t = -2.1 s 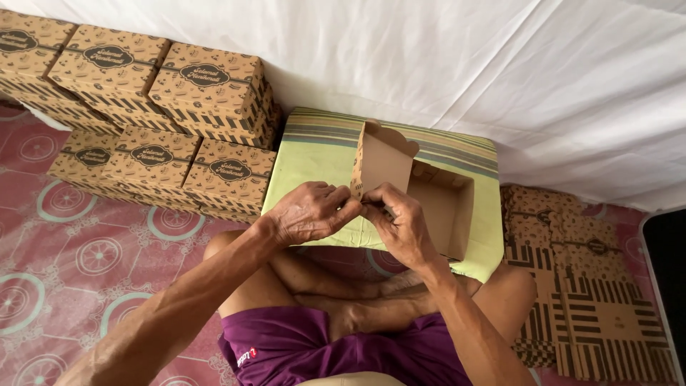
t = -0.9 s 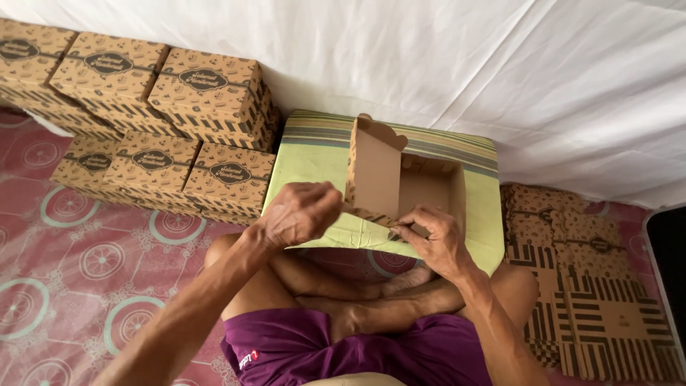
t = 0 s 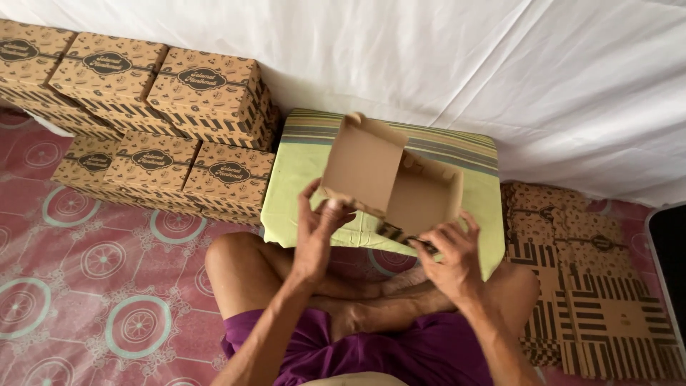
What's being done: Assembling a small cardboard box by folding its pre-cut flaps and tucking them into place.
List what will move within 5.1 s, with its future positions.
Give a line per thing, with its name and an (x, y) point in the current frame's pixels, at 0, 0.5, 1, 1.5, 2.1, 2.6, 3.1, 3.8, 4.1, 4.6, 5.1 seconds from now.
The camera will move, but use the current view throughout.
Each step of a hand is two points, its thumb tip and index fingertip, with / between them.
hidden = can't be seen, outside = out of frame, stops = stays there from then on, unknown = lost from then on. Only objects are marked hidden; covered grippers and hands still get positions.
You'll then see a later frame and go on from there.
small patterned cardboard box: (393, 180) (373, 199) (381, 180) (375, 175) (378, 177) (378, 176) (378, 175) (377, 173) stops
left hand: (335, 200)/(318, 180) (345, 188)/(332, 174) (366, 129)/(367, 133) (438, 182)/(443, 166) (451, 188)/(449, 186) (458, 195)/(455, 189) (451, 191)/(448, 184) (455, 190)/(453, 189) (450, 192)/(449, 190) (447, 195)/(446, 193) (437, 194)/(439, 192)
right hand: (415, 242)/(421, 242) (420, 214)/(427, 199) (422, 199)/(434, 183) (427, 201)/(434, 186) (447, 203)/(452, 205) (454, 197)/(457, 199) stops

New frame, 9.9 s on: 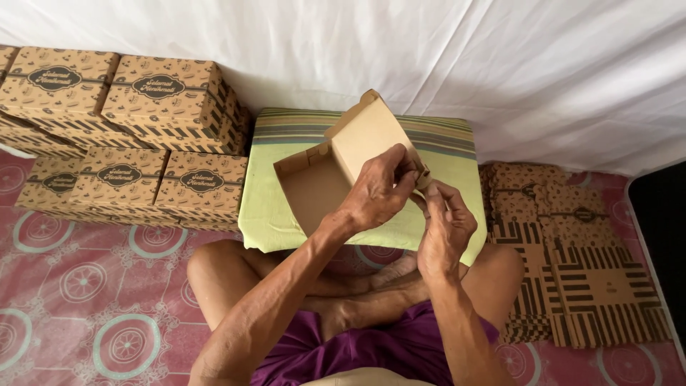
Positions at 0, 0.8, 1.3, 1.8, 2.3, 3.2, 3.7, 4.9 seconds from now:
small patterned cardboard box: (347, 164) (347, 163) (346, 164) (345, 165) (344, 170) (343, 176) stops
left hand: (415, 178)/(413, 177) (414, 175)/(414, 177) (412, 175)/(410, 175) (411, 181)/(409, 181) (414, 187)/(409, 188) (414, 193)/(405, 199) (415, 193)/(403, 202) (372, 208)/(363, 209)
right hand: (428, 188)/(424, 185) (405, 204)/(425, 174) (426, 188)/(421, 166) (432, 189)/(421, 180) (428, 197)/(418, 184) (414, 202)/(421, 202) (414, 208)/(419, 204) (412, 201)/(415, 205)

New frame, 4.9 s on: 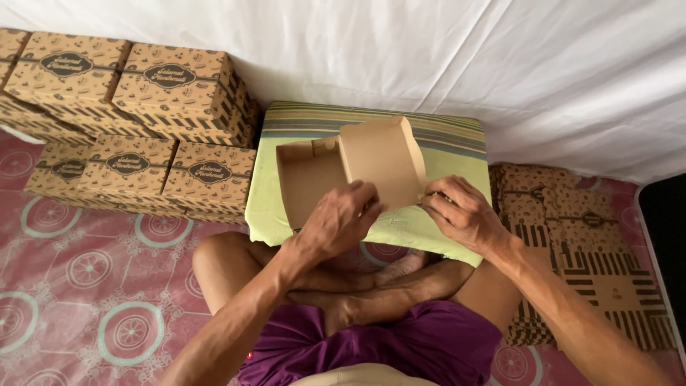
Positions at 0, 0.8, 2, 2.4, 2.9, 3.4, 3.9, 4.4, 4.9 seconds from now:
left hand: (381, 206)/(371, 207) (419, 196)/(418, 203) (341, 214)/(334, 211) (358, 222)/(353, 214) (354, 219)/(351, 220) (351, 220)/(348, 220) (350, 221)/(347, 219) (399, 215)/(394, 218) (362, 218)/(349, 222)
right hand: (421, 201)/(424, 205) (416, 206)/(427, 213) (416, 209)/(421, 212) (409, 215)/(416, 215) (406, 215)/(413, 216) (408, 218)/(415, 218) (409, 217)/(417, 218) (401, 215)/(410, 219) (399, 219)/(412, 222)

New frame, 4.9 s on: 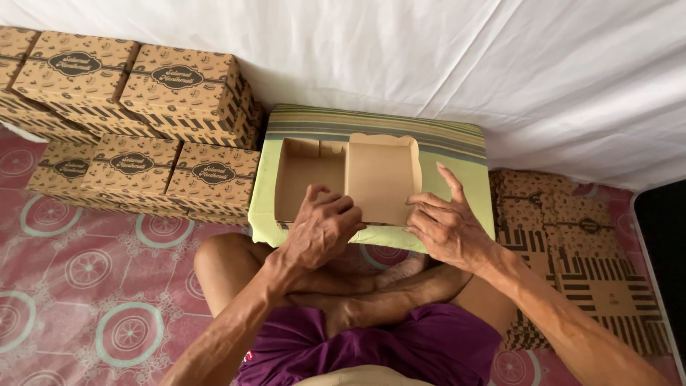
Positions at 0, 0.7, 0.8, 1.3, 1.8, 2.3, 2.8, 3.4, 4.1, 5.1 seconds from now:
small patterned cardboard box: (347, 181) (349, 183) (350, 185) (349, 189) (352, 181) (353, 182) (362, 183) (375, 177) (394, 159) (392, 192)
left hand: (367, 220)/(354, 224) (389, 227)/(370, 228) (387, 195)/(375, 198) (410, 149)/(407, 150) (422, 148)/(417, 150) (421, 144)/(415, 144) (393, 119)/(392, 114) (355, 99)/(354, 102) (349, 90)/(351, 97) (346, 174)/(359, 163)
right hand: (403, 223)/(417, 226) (401, 229)/(415, 231) (400, 232)/(416, 235) (398, 234)/(411, 242) (398, 232)/(410, 238) (404, 230)/(415, 236) (436, 207)/(445, 197) (437, 134)/(447, 147) (457, 105)/(461, 128) (448, 193)/(437, 173)

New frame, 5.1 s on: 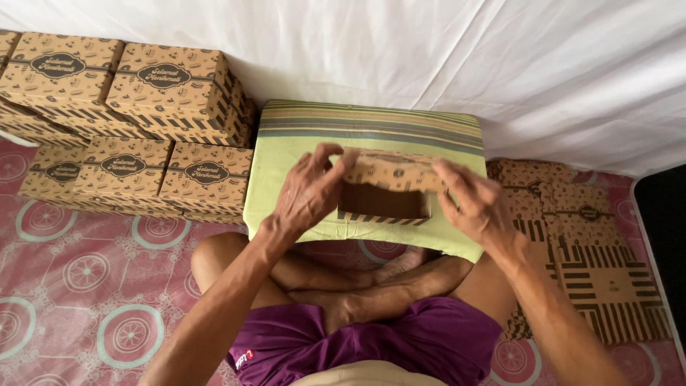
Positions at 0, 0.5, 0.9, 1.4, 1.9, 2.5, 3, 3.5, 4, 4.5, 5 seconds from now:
small patterned cardboard box: (388, 184) (388, 188) (384, 187) (383, 187) (384, 186) (383, 187) (378, 191) (374, 188) stops
left hand: (341, 167)/(354, 156) (335, 207)/(354, 188) (333, 214)/(348, 191) (335, 218)/(346, 194) (336, 216)/(346, 195) (338, 217)/(344, 194) (349, 217)/(373, 195) (387, 225)/(405, 207) (384, 225)/(406, 211) (382, 222)/(403, 205) (345, 209)/(363, 195)
right hand: (445, 183)/(434, 163) (433, 224)/(424, 196) (434, 223)/(426, 203) (432, 221)/(426, 205) (431, 222)/(430, 207) (441, 217)/(440, 200) (430, 224)/(431, 204) (412, 236)/(420, 228) (401, 235)/(406, 230) (396, 232)/(398, 210) (402, 224)/(398, 219)

